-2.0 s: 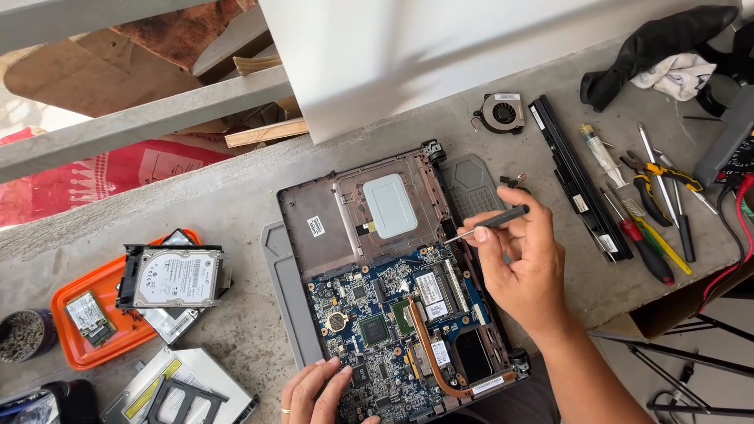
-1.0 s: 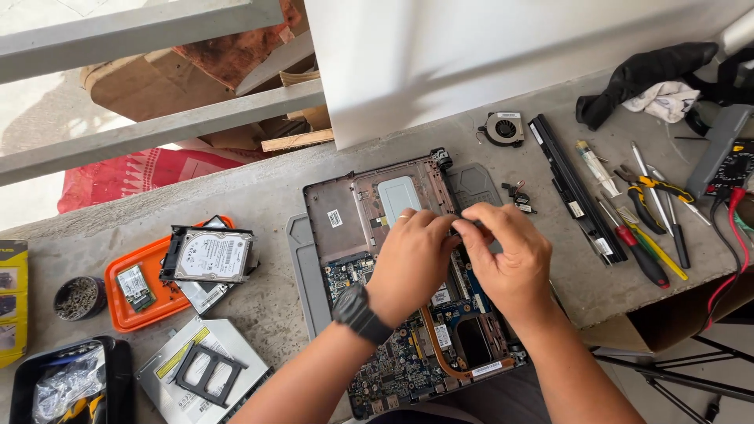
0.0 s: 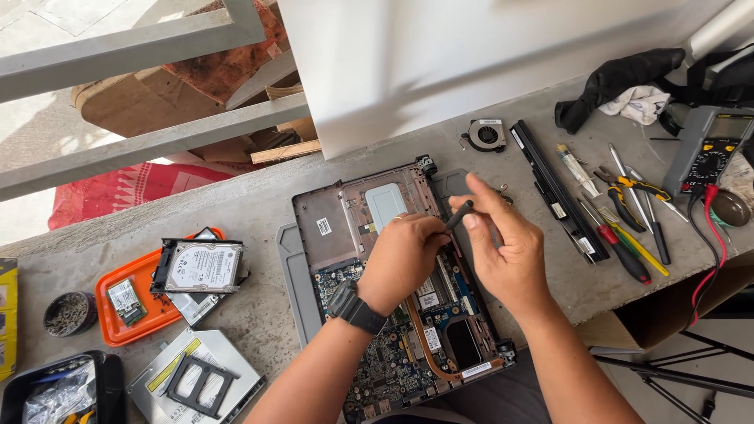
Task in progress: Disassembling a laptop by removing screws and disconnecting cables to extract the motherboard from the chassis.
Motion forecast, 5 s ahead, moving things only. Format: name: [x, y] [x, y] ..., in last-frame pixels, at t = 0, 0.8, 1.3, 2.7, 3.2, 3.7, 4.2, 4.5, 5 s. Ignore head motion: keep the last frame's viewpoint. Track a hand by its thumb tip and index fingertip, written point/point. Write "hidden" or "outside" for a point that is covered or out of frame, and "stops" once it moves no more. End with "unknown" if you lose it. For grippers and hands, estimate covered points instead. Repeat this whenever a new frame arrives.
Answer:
black precision screwdriver: [457, 217] [454, 221] [471, 216] [475, 239] [409, 236] [350, 254] [345, 304] [350, 338] [355, 337]
left hand: [444, 237]/[445, 235] [424, 240]/[428, 241] [434, 241]/[433, 238] [362, 259]/[370, 248] [305, 279]/[320, 258] [285, 308]/[298, 283] [285, 330]/[303, 296] [286, 340]/[305, 306] [285, 358]/[305, 321]
right hand: [473, 214]/[469, 179] [444, 229]/[442, 211] [453, 225]/[460, 204] [461, 253]/[509, 195] [395, 254]/[423, 207] [342, 270]/[352, 225] [340, 320]/[346, 271] [345, 352]/[349, 305] [349, 348]/[357, 310]

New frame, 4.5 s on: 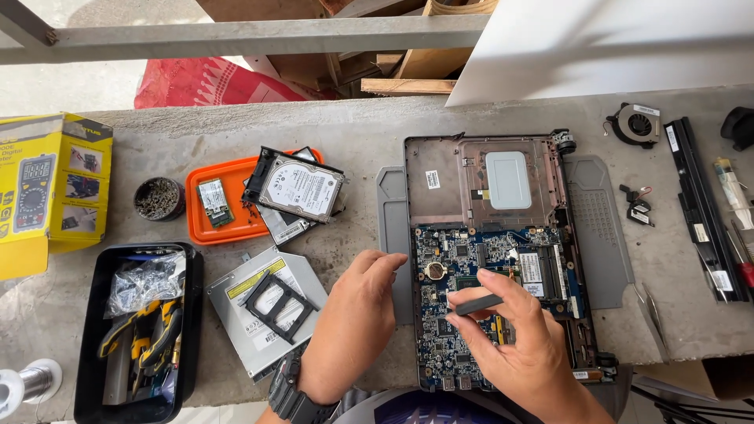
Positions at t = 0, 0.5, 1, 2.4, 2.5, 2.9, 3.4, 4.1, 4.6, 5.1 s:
black precision screwdriver: [470, 307] [478, 308] [461, 314] [456, 314] stops
left hand: [376, 286]/[403, 258] [372, 304]/[400, 273] [392, 297]/[412, 277] [459, 318]/[435, 317] [454, 319]/[441, 316] [441, 317]/[444, 310] [412, 309]/[426, 302] [431, 319]/[438, 319] [443, 317]/[435, 312] [447, 311]/[435, 317]
right hand: [452, 319]/[485, 274] [458, 316]/[498, 282] [448, 321]/[471, 295] [473, 319]/[456, 295] [470, 334]/[452, 307] [441, 332]/[444, 296] [437, 318]/[438, 297] [435, 327]/[443, 295] [464, 340]/[450, 314] [456, 328]/[449, 294]

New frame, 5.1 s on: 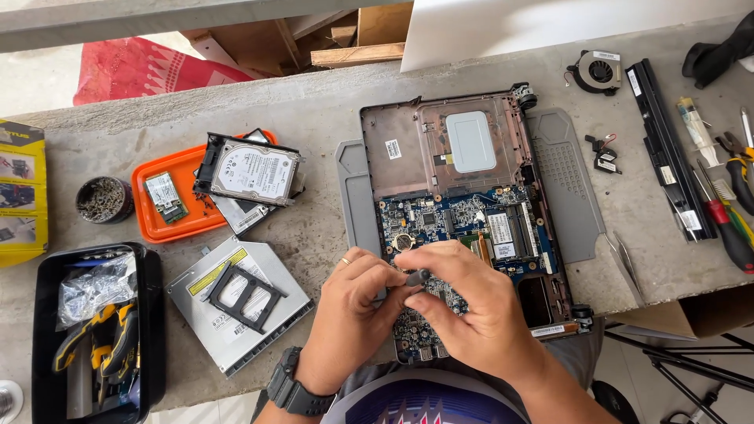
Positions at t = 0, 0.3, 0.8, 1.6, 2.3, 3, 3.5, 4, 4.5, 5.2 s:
black precision screwdriver: [410, 281] [415, 287] [426, 268] [615, 186] [412, 265] [409, 250] [502, 248] [458, 335] [419, 369] [433, 391]
left hand: [411, 281]/[400, 288] [400, 289]/[399, 274] [405, 287]/[402, 284] [444, 270]/[438, 261] [375, 264]/[369, 259] [181, 204]/[188, 199] [274, 262]/[275, 253] [400, 365]/[382, 329] [406, 370]/[404, 347] [402, 374]/[417, 357]
right hand: [413, 295]/[404, 261] [396, 294]/[398, 271] [414, 279]/[416, 250] [605, 191]/[610, 186] [386, 267]/[391, 254] [386, 259]/[377, 241] [509, 257]/[494, 238] [457, 347]/[483, 299] [418, 378]/[431, 358] [408, 409]/[400, 399]

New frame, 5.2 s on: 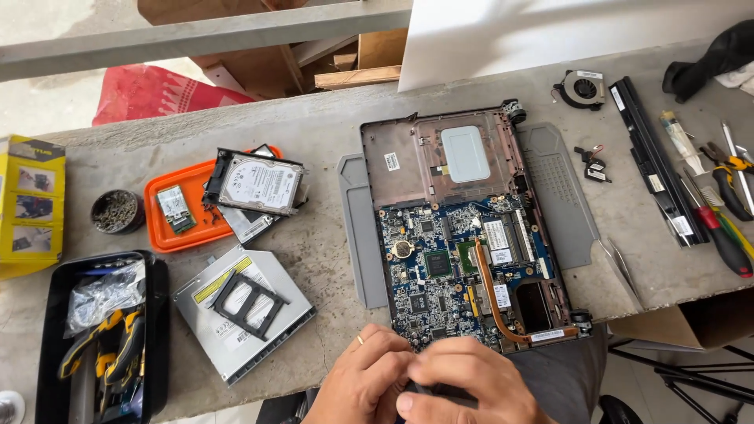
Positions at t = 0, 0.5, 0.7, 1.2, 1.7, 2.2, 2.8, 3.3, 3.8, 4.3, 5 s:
black precision screwdriver: [434, 390] [431, 389] [430, 389] [428, 389] [430, 378] [431, 362] [439, 344] [476, 331] [497, 316] [603, 332] [622, 348]
left hand: [404, 377]/[419, 363] [418, 379]/[428, 355] [404, 379]/[419, 360] [413, 366]/[402, 370] [409, 361]/[409, 347] [412, 362]/[414, 342] [416, 356]/[412, 344] [303, 277]/[306, 269] [174, 223]/[176, 201] [391, 314]/[394, 303] [381, 311]/[394, 300]
right hand: [409, 410]/[401, 398] [406, 401]/[397, 375] [399, 391]/[395, 387] [397, 365]/[401, 360] [399, 367]/[405, 351] [409, 357]/[403, 335] [423, 348]/[424, 319] [448, 334]/[452, 300] [460, 338]/[467, 293] [559, 342]/[706, 310] [584, 353]/[703, 324]

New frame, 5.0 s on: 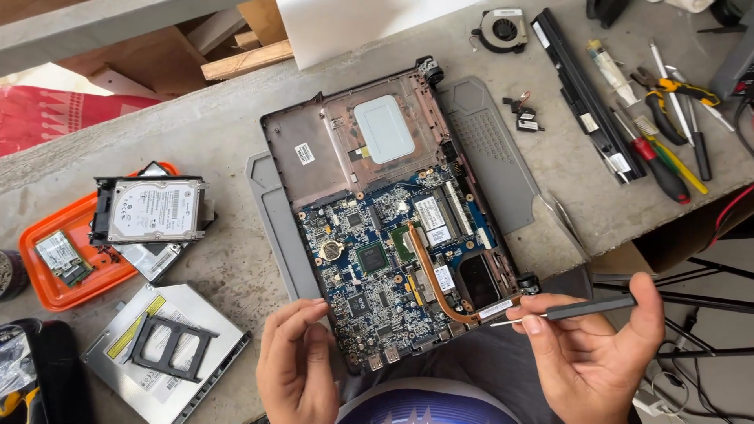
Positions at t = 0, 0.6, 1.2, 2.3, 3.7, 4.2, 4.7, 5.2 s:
black precision screwdriver: [567, 312] [518, 279] [502, 262] [534, 193] [524, 192] stops
left hand: [314, 326]/[326, 311] [310, 326]/[328, 320] [294, 323]/[313, 316] [316, 309]/[329, 294] [297, 300]/[303, 279] [293, 299]/[297, 277] stops
right hand: [532, 323]/[640, 275] [491, 292]/[572, 227] [482, 274]/[547, 198] [523, 198]/[557, 141] [513, 198]/[559, 143] stops

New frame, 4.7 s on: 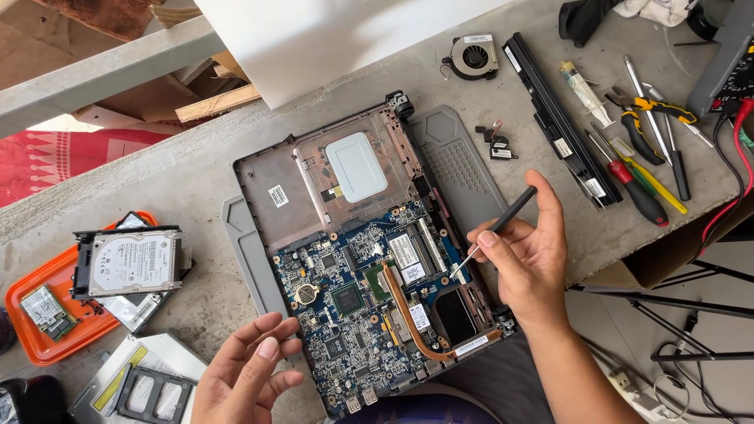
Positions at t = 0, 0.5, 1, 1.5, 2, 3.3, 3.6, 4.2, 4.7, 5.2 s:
black precision screwdriver: [495, 230] [496, 229] [495, 230] [493, 231] [493, 231] [501, 238] [501, 236] [520, 225] [500, 240] [506, 236]
left hand: [273, 345]/[278, 320] [275, 341]/[281, 318] [281, 340]/[283, 317] [281, 340]/[283, 317] [278, 339]/[283, 317] [258, 331]/[269, 321] [256, 330]/[263, 324] [254, 335]/[262, 327] [272, 326]/[277, 318] [285, 325]/[289, 314]
right hand: [486, 236]/[528, 175] [486, 235]/[528, 173] [485, 236]/[527, 174] [483, 237]/[525, 176] [483, 237]/[526, 175] [491, 249]/[513, 180] [490, 249]/[512, 182] [515, 234]/[538, 174] [482, 245]/[457, 236] [478, 242]/[449, 234]

